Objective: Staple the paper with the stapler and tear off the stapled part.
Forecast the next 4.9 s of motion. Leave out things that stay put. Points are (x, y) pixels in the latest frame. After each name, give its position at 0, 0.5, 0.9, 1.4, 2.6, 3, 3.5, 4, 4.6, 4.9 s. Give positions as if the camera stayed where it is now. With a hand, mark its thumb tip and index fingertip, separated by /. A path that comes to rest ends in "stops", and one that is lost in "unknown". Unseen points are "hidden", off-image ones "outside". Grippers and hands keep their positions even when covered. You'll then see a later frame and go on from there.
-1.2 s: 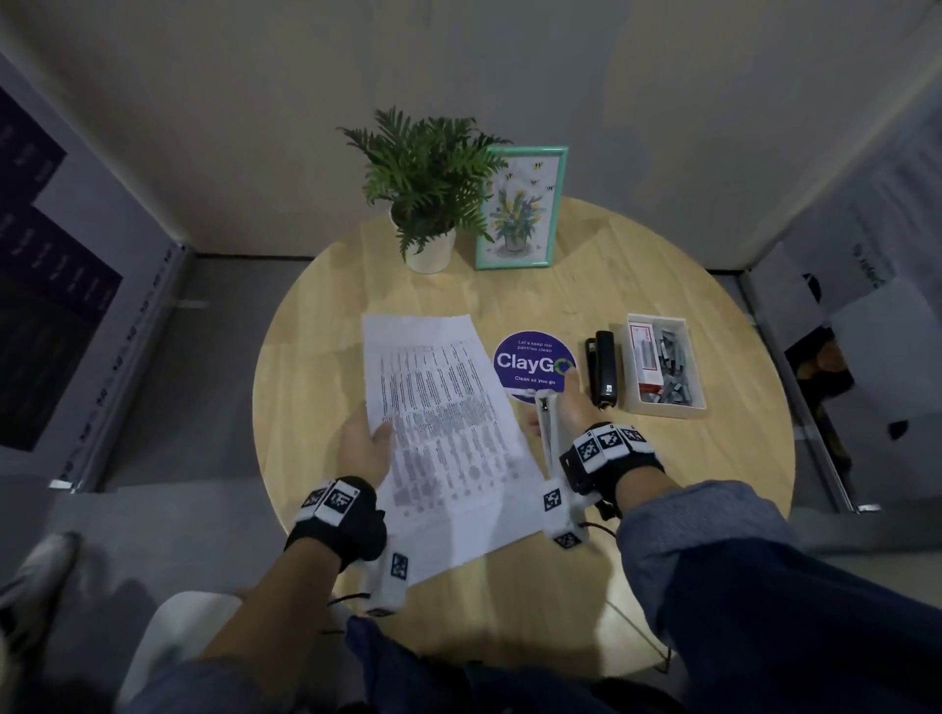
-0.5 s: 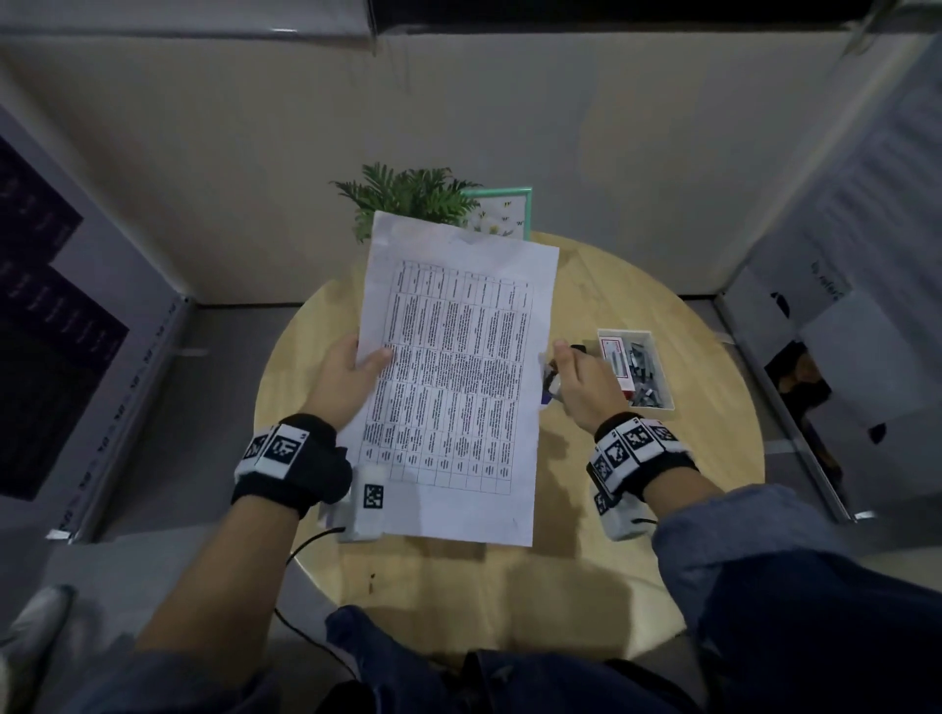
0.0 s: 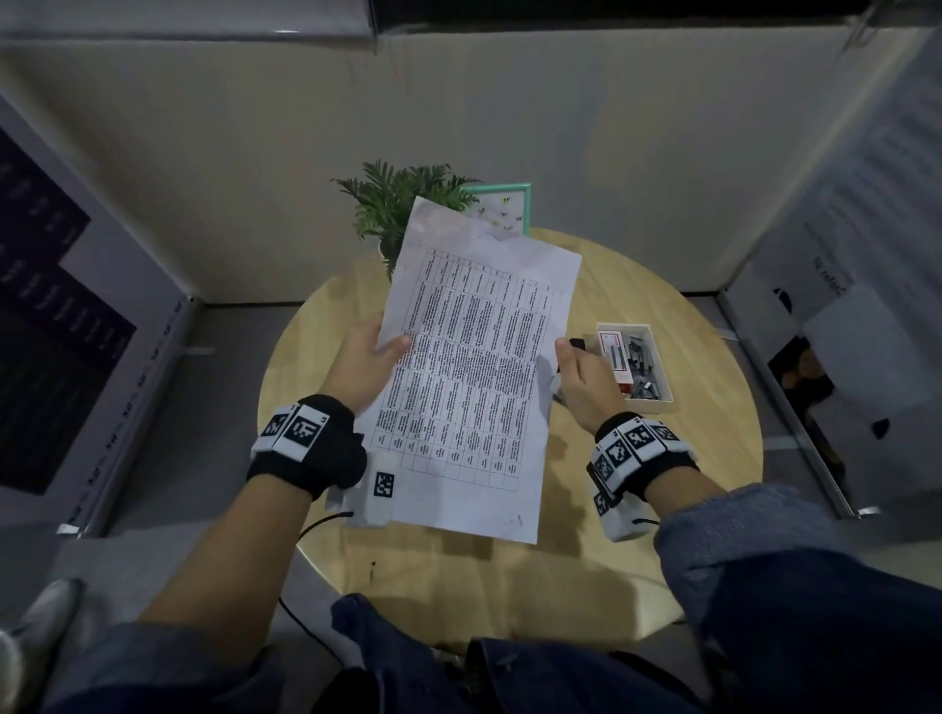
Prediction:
printed white paper sheet: (471, 368) (482, 374) (482, 377) (485, 382) (421, 334) (477, 294) (453, 330) (475, 446) (478, 446) (496, 434)
left hand: (409, 336)/(413, 312) (418, 339)/(424, 314) (419, 343)/(424, 320) (422, 351)/(427, 327) (364, 332)/(364, 313) (463, 291)/(434, 260) (453, 280)/(461, 299) (461, 273)/(466, 293) (486, 261)/(512, 278) (471, 266)/(480, 287)
right hand: (559, 339)/(560, 381) (573, 333)/(555, 363) (575, 337)/(563, 382) (577, 341)/(561, 386) (522, 286)/(527, 319) (518, 291)/(512, 306) (481, 274)/(451, 233) (507, 264)/(510, 279) (492, 257)/(514, 276) (517, 257)/(529, 282)

